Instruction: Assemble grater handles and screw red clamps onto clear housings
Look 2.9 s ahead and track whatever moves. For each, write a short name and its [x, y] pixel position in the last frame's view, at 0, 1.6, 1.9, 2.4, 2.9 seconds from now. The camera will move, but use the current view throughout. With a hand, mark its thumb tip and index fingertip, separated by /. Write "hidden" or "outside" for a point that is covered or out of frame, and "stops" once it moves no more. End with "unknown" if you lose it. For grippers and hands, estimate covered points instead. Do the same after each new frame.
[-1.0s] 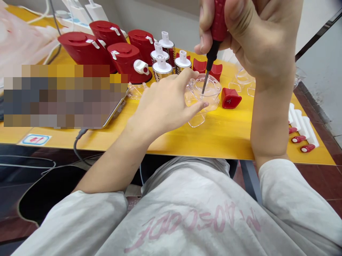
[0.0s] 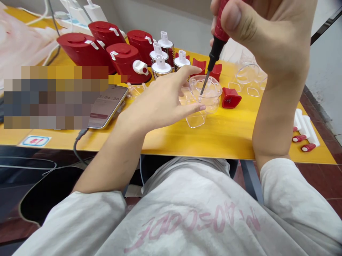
red-handled screwdriver: hidden [293, 47] [259, 81] [242, 90] [237, 92]
clear plastic grater housing: [202, 98] [200, 108] [202, 108] stops
left hand: [211, 110]/[206, 73] [196, 112]/[206, 80] [204, 123]/[203, 89] [206, 123]/[199, 93] [208, 121]/[199, 93]

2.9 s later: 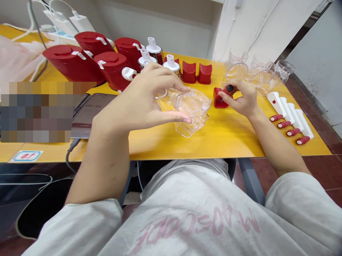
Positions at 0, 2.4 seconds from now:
red-handled screwdriver: [227, 92] [264, 46]
clear plastic grater housing: [191, 111] [184, 104]
left hand: [195, 123]/[186, 96] [197, 126]/[197, 84]
right hand: [220, 96]/[225, 89] [254, 45]/[249, 13]

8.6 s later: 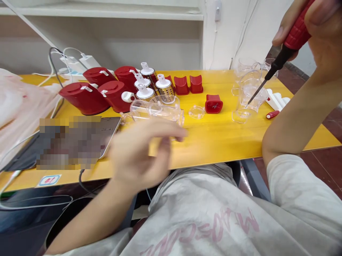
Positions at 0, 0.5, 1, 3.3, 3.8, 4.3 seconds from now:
red-handled screwdriver: hidden hidden [283, 56] hidden [273, 60] hidden
small clear plastic ring: [197, 112] [195, 117] [207, 136] [166, 100] [165, 89] [164, 78]
left hand: [182, 139]/[196, 136] [205, 135]/[203, 120] [209, 137]/[216, 136] [168, 112]/[169, 90] unknown

